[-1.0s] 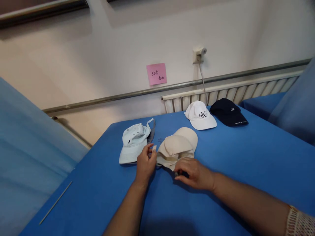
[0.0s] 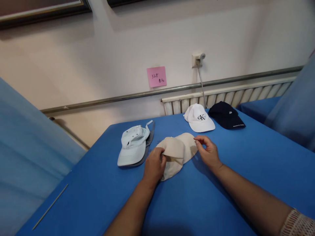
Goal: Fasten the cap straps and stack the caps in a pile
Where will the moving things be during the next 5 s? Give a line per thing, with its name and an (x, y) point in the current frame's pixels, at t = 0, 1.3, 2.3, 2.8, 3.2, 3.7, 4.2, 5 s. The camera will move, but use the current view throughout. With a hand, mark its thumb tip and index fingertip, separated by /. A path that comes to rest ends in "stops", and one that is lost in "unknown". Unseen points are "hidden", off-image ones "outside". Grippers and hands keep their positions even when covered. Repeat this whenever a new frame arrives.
beige baseball cap: (175, 152) (186, 174) (191, 150) (181, 143) (182, 141) (130, 127) (132, 141) (133, 141)
white cap with black logo: (198, 117) (198, 117) (198, 117) (198, 117) (198, 117) (198, 117) (198, 117) (190, 116)
right hand: (197, 142)/(195, 139) (190, 150)/(192, 151) unknown

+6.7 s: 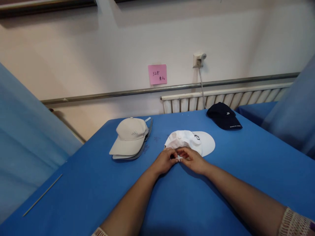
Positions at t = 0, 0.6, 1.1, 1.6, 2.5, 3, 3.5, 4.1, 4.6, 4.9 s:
white cap with black logo: (188, 142) (189, 143) (189, 143) (188, 143) (176, 143) (173, 146) (177, 143) (179, 137) (172, 150) (176, 153)
left hand: (179, 160)/(178, 160) (170, 156)/(173, 154) (172, 158)/(175, 157) (163, 151)/(165, 150) (156, 143)/(155, 142) (155, 140)/(154, 139) (149, 140)/(150, 138) (160, 144)/(162, 143) stops
right hand: (181, 160)/(176, 152) (179, 163)/(175, 155) (179, 165)/(175, 155) (181, 162)/(179, 159) (187, 154)/(183, 148) (197, 137)/(196, 139) (199, 138)/(192, 138) (198, 139)/(196, 136) (190, 147)/(183, 145) (194, 145)/(192, 138)

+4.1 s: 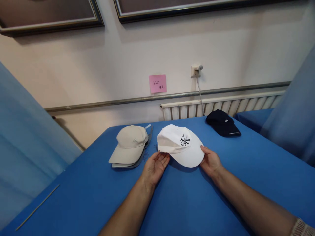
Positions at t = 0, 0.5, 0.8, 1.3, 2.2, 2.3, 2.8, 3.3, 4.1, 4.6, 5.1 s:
white cap with black logo: (180, 144) (173, 159) (176, 161) (192, 146) (183, 135) (183, 138) (185, 140) (169, 133) (128, 136) stops
left hand: (161, 152)/(162, 151) (159, 150)/(160, 148) (160, 150)/(161, 149) (176, 159)/(177, 157) (162, 150)/(164, 145) (162, 150)/(163, 146) (164, 151)/(164, 148) (151, 145)/(149, 145) (114, 153)/(113, 155) (180, 153)/(175, 162) (185, 155)/(181, 161)
right hand: (199, 146)/(196, 143) (190, 155)/(184, 153) (194, 153)/(192, 146) (207, 146)/(206, 140) (203, 143)/(206, 142) (202, 142)/(205, 141) (199, 144)/(200, 145) (199, 145)/(201, 145) (194, 150)/(194, 149) (203, 143)/(203, 141) (229, 129)/(232, 127)

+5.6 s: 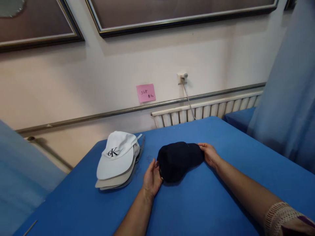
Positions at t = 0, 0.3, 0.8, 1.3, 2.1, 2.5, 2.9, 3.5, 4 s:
dark navy baseball cap: (179, 160) (177, 161) (185, 152) (184, 152) (184, 153) (184, 153) (183, 152) (182, 152) (180, 154)
left hand: (158, 159)/(163, 160) (162, 162)/(164, 161) (164, 163)/(162, 160) (177, 171)/(180, 167) (168, 163)/(169, 162) (172, 165)/(172, 163) (174, 167)/(174, 165) (153, 160)/(151, 157) (166, 162)/(167, 156)
right hand: (199, 147)/(199, 144) (191, 155)/(188, 151) (178, 170)/(176, 161) (179, 170)/(177, 167) (178, 168)/(175, 162) (176, 167)/(174, 161) (175, 168)/(174, 165) (178, 165)/(177, 160) (173, 179)/(168, 172)

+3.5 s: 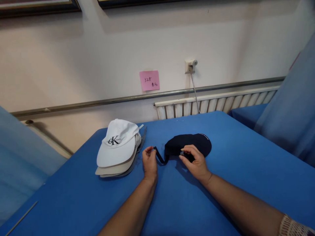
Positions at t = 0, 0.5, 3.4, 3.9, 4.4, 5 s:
dark navy baseball cap: (188, 144) (186, 145) (176, 143) (174, 145) (172, 141) (164, 156)
left hand: (155, 150)/(152, 148) (170, 153)/(170, 148) unknown
right hand: (182, 156)/(182, 151) (177, 170)/(172, 164) (198, 145)/(199, 141) (197, 146)/(197, 141) (193, 144)/(193, 140) (180, 181)/(175, 189)

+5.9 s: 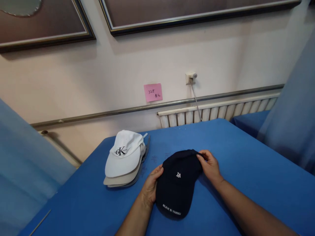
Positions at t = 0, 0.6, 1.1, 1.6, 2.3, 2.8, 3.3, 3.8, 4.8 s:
dark navy baseball cap: (179, 180) (180, 178) (182, 178) (182, 179) (182, 178) (183, 182) (186, 177) (180, 166) (180, 165)
left hand: (166, 170)/(168, 164) (168, 170)/(167, 165) (178, 178)/(171, 160) (180, 179)/(179, 167) (165, 183)/(158, 174) (163, 206)/(162, 205) (178, 189)/(176, 187) (166, 177)/(164, 175) (164, 176)/(162, 178)
right hand: (197, 156)/(197, 155) (197, 154)/(193, 154) (198, 157)/(196, 149) (191, 161)/(188, 155) (200, 153)/(200, 150) (188, 167)/(185, 160) (193, 161)/(193, 159) (202, 151)/(201, 149) (204, 151)/(202, 150)

